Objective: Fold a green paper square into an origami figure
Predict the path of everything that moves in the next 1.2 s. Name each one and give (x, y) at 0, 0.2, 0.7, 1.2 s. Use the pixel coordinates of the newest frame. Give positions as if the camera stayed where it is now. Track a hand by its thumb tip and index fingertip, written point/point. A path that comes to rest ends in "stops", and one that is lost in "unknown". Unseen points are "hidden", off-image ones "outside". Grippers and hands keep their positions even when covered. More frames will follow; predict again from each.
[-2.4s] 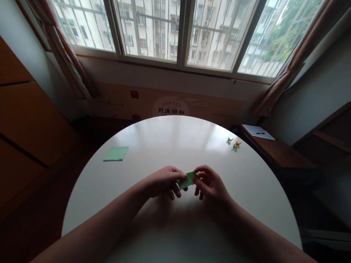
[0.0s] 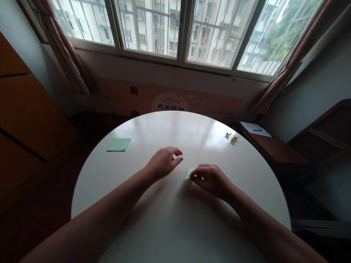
folded green paper square: (190, 175) (191, 175) (193, 182) (196, 187)
left hand: (185, 159)/(184, 157) (182, 193)/(181, 197) (205, 219)/(206, 208) (206, 227)/(208, 213)
right hand: (193, 180)/(190, 181) (196, 181)/(192, 182) (198, 187)/(195, 190) (199, 190)/(198, 192)

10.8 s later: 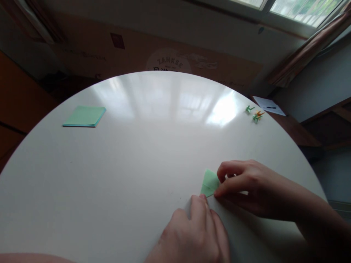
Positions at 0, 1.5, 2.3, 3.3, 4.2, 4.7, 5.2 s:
folded green paper square: (210, 183) (210, 195) (214, 187) (211, 183) (213, 179) (214, 178) (206, 172)
left hand: (197, 224)/(205, 215) (199, 187)/(198, 199) (204, 186)/(208, 198) (204, 182)/(199, 191) (203, 176)/(203, 189) (200, 178)/(203, 186) (208, 222)/(214, 210)
right hand: (223, 196)/(217, 202) (227, 203)/(222, 194) (227, 198)/(220, 199) (223, 188)/(219, 185) (221, 186)/(208, 180) (224, 187)/(223, 189) (216, 181)/(213, 186)

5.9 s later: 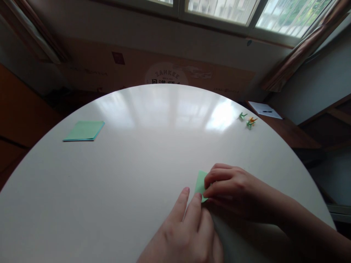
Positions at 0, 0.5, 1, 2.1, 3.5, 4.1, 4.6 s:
left hand: (206, 231)/(210, 226) (205, 232)/(207, 228) (202, 229)/(209, 218) (196, 226)/(203, 220) (195, 229)/(203, 220) (197, 230)/(203, 226) (199, 225)/(196, 228)
right hand: (208, 200)/(207, 205) (205, 197)/(208, 202) (202, 190)/(209, 196) (207, 187)/(203, 186) stops

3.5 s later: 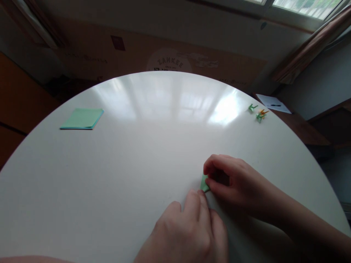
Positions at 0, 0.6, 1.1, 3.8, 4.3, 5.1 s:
folded green paper square: (205, 183) (204, 184) (204, 181) (206, 179) (206, 176) (212, 178)
left hand: (199, 225)/(208, 215) (201, 226)/(207, 221) (204, 221)/(201, 223) (177, 199)/(196, 212) unknown
right hand: (210, 181)/(206, 180) (211, 181)/(206, 180) (212, 182)/(206, 180) (211, 180)/(198, 168) (209, 181)/(196, 166) (222, 175)/(210, 143)

